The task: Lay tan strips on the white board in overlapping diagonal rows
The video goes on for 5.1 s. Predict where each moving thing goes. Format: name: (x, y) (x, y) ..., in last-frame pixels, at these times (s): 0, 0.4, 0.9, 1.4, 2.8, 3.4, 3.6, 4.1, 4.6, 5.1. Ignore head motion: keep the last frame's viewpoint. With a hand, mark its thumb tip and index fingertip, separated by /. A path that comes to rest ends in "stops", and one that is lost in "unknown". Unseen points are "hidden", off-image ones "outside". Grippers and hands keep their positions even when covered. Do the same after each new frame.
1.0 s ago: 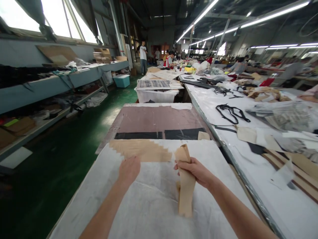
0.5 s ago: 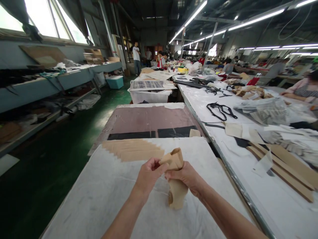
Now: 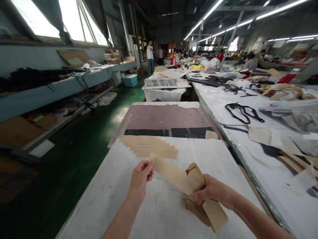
bundle of tan strips: (201, 195) (193, 176) (190, 176) (188, 176) (208, 183) (209, 190) (208, 190) (196, 179) (194, 180) (193, 179)
tan fabric strip: (172, 174) (164, 162) (158, 156) (158, 155) (166, 153) (166, 153) (166, 153) hidden hidden hidden
tan fabric strip: hidden hidden hidden hidden (199, 170) (189, 172) (179, 170) (167, 159) (162, 159) (162, 158)
left hand: (155, 162)/(152, 168) (147, 158)/(144, 162) (143, 157)/(143, 161) (144, 157)/(144, 160) (200, 172)/(194, 171) (176, 159)/(171, 164) (162, 158)/(157, 162) (147, 157)/(147, 162) stops
right hand: (195, 202)/(192, 196) (184, 173)/(185, 173) (179, 158)/(181, 162) (180, 158)/(183, 159) (197, 177)/(195, 172) (200, 193)/(195, 184) (203, 191)/(197, 184) (186, 160)/(186, 164) (184, 160)/(187, 163) (185, 160)/(188, 162)

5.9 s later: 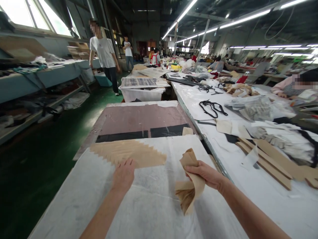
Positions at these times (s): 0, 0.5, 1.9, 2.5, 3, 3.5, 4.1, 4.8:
bundle of tan strips: (192, 179) (198, 189) (181, 179) (177, 185) (176, 183) (178, 182) (192, 185) (199, 200)
tan fabric strip: hidden (190, 173) (148, 166) (146, 166) (146, 165) (144, 166) (148, 166) (148, 166)
left hand: (130, 168)/(135, 165) (188, 183)/(183, 172) (127, 169)/(127, 175) (128, 169)/(126, 175) (128, 168)/(126, 175) (126, 170)/(125, 169) (164, 174)/(164, 169) (159, 170)/(155, 177)
right hand: (185, 168)/(185, 174) (187, 185)/(185, 179) (169, 166)/(170, 167) (170, 165)/(171, 163) (170, 164)/(172, 162) (170, 164)/(173, 163) (184, 178)/(181, 176) (190, 205)/(185, 196)

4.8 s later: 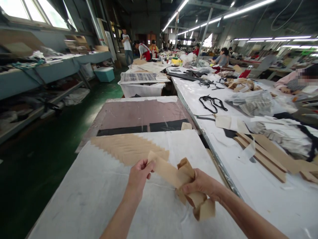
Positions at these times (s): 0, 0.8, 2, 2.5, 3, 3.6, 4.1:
bundle of tan strips: (193, 189) (181, 170) stops
tan fabric strip: (169, 173) (151, 162) stops
left hand: (156, 162)/(152, 168) (133, 164)/(135, 168) (134, 163)/(134, 167) (134, 165)/(135, 168) (134, 166)/(135, 169) (134, 166)/(135, 169) (134, 166)/(135, 162)
right hand: (184, 193)/(181, 185) (171, 161)/(173, 163) (172, 154)/(172, 152) (170, 157)/(169, 154) (170, 157)/(170, 155) (170, 156)/(171, 154) (172, 156)/(174, 152)

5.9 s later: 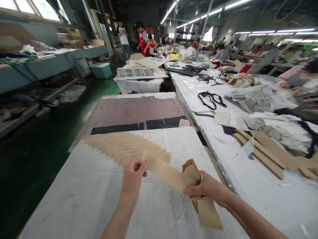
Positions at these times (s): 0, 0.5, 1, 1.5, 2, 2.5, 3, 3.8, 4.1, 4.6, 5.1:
bundle of tan strips: (199, 191) (191, 182) (178, 189) (188, 176) (184, 181) (184, 181) (183, 180) (186, 182) (185, 185) (191, 198) (190, 185)
tan fabric strip: (166, 173) (152, 179) (153, 189) (152, 167) (150, 166) stops
tan fabric strip: hidden hidden hidden hidden hidden hidden hidden (179, 170) (176, 176) (162, 181) (154, 177)
left hand: (148, 160)/(144, 168) (131, 169)/(128, 170) (147, 174)/(148, 176) (132, 169)/(133, 173) (133, 167)/(132, 174) (133, 166)/(131, 174) (133, 167)/(130, 174) (174, 175)/(175, 170) (172, 172)/(166, 179) (147, 170)/(143, 175) (136, 174)/(130, 174)
right hand: (187, 195)/(187, 190) (179, 178)/(181, 177) (171, 203)/(170, 195) (175, 163)/(178, 163) (175, 161)/(175, 153) (176, 160)/(176, 157) (175, 160)/(178, 158) (174, 183)/(173, 177) (174, 190)/(173, 183) (180, 204)/(178, 195) (179, 185)/(178, 182)

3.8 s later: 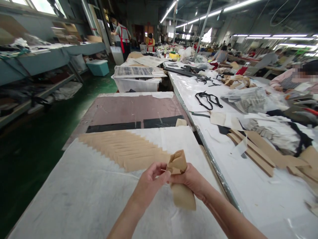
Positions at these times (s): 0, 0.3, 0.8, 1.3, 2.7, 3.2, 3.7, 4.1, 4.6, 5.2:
bundle of tan strips: (180, 179) (179, 182) (185, 195) (184, 182) (182, 178) (186, 181) (193, 193) (191, 195) (186, 198) (198, 195)
tan fabric strip: (173, 168) (171, 174) (157, 178) (150, 175) (150, 165) (153, 165) stops
tan fabric strip: hidden hidden hidden hidden hidden hidden hidden (187, 175) (174, 177) (154, 180)
left hand: (169, 172)/(170, 168) (167, 170)/(161, 177) (143, 168)/(139, 173) (132, 172)/(126, 172) (132, 168)/(128, 165) (155, 177)/(152, 169) (170, 176)/(170, 172) (176, 174)/(173, 180) (164, 170)/(167, 176) (142, 176)/(144, 179)
right hand: (169, 180)/(169, 175) (169, 187)/(168, 181) (174, 200)/(173, 192) (174, 182)/(174, 180) (175, 163)/(177, 162) (176, 163)/(182, 163) (184, 182)/(180, 181) (177, 191)/(175, 181) (174, 192)/(170, 180) (188, 195)/(187, 190)

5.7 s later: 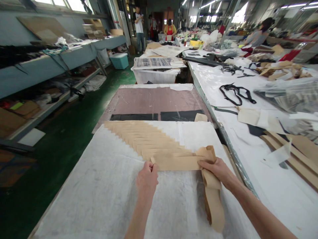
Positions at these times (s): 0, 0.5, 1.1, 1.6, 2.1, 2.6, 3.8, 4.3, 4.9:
bundle of tan strips: (212, 183) (207, 186) (205, 183) (227, 185) (220, 189) (217, 194) (219, 185) (216, 183) (214, 181)
tan fabric strip: (176, 163) (176, 162) (178, 161) (185, 164) (185, 164) (185, 164) hidden hidden hidden
tan fabric strip: hidden hidden hidden hidden (205, 172) (200, 185) (181, 169) (180, 165) (180, 165)
left hand: (155, 164)/(155, 170) (157, 163)/(156, 169) (156, 163)/(153, 168) (158, 169)/(163, 163) (211, 185)/(204, 173) (190, 169)/(187, 174) (160, 166)/(154, 162) (160, 164)/(154, 161) (163, 170)/(165, 165)
right hand: (199, 163)/(198, 162) (199, 163)/(200, 157) (199, 162)/(202, 161) (214, 164)/(218, 163) (207, 187)/(201, 177) (206, 205)/(198, 188) (209, 168)/(210, 167) (210, 165)/(209, 162) (208, 164)/(211, 164)

